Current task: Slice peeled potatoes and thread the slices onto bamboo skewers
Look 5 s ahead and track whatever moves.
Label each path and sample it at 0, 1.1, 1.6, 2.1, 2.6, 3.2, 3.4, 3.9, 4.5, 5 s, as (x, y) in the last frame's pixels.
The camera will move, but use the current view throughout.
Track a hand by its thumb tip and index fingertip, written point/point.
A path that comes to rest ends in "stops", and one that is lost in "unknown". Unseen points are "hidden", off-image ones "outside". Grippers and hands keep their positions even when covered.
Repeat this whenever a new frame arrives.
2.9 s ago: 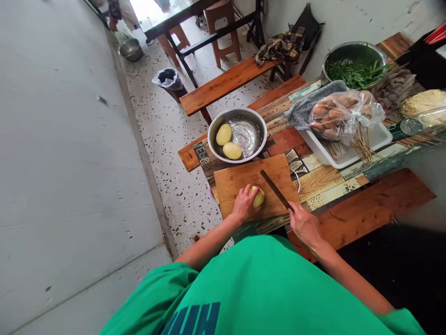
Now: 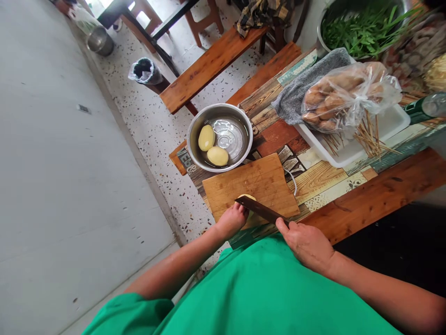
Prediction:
dark cleaver: (262, 210) (262, 207) (263, 210) (259, 206) (264, 211) (255, 202) (255, 204) (260, 210) (254, 201) (259, 211)
right hand: (293, 231)/(280, 222) (288, 227)/(278, 217) (291, 229)/(279, 219) (289, 225)/(277, 215) (294, 231)/(281, 221) (279, 218)/(271, 212) (282, 221)/(273, 214) (292, 230)/(280, 221) (280, 219)/(273, 213) (290, 230)/(280, 222)

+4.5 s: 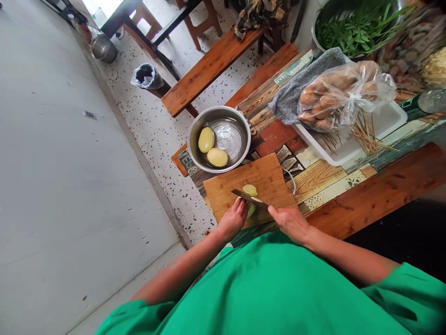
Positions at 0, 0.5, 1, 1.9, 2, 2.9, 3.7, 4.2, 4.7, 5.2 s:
dark cleaver: (254, 200) (258, 210) (252, 199) (253, 202) hidden hidden (259, 211) (252, 203) (256, 212) (256, 209)
right hand: (279, 217)/(272, 211) (289, 228)/(279, 220) (277, 216)/(270, 211) (280, 220)/(272, 215) unknown

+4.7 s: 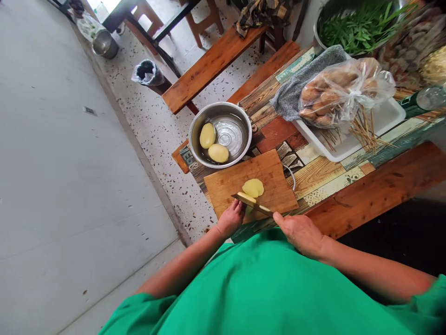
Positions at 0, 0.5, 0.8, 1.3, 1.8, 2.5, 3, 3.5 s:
dark cleaver: (256, 207) (256, 205) (253, 198) (258, 208) (256, 207) (252, 207) (257, 210) (256, 208)
right hand: (287, 226)/(278, 220) (282, 222)/(274, 216) (275, 214)/(269, 209) (288, 227)/(279, 222) (286, 226)/(276, 218) (281, 223)/(274, 219) (286, 228)/(278, 223) (285, 226)/(277, 220)

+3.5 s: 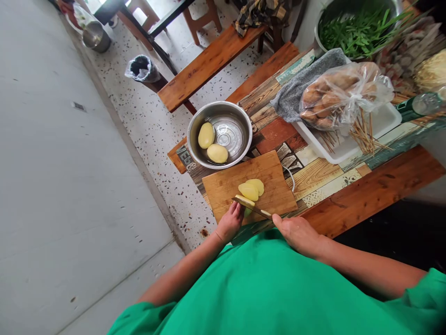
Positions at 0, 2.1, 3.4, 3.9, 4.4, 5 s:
dark cleaver: (256, 209) (250, 202) (256, 214) hidden hidden (279, 180)
right hand: (286, 228)/(278, 222) (273, 219)/(267, 213) (283, 232)/(278, 226) unknown

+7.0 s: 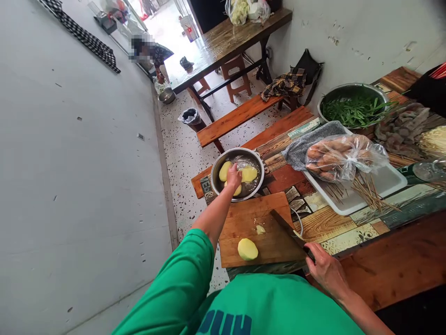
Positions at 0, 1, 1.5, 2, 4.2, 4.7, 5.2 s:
dark cleaver: (288, 230) (285, 227) (285, 226) (285, 225) (271, 219) stops
single potato slice: hidden hidden hidden (242, 166) (241, 177) (249, 175) (234, 171)
right hand: (310, 256)/(303, 247) (308, 250)/(301, 241) (309, 249)/(302, 241) (309, 248)/(302, 240) (418, 184)/(418, 192) unknown

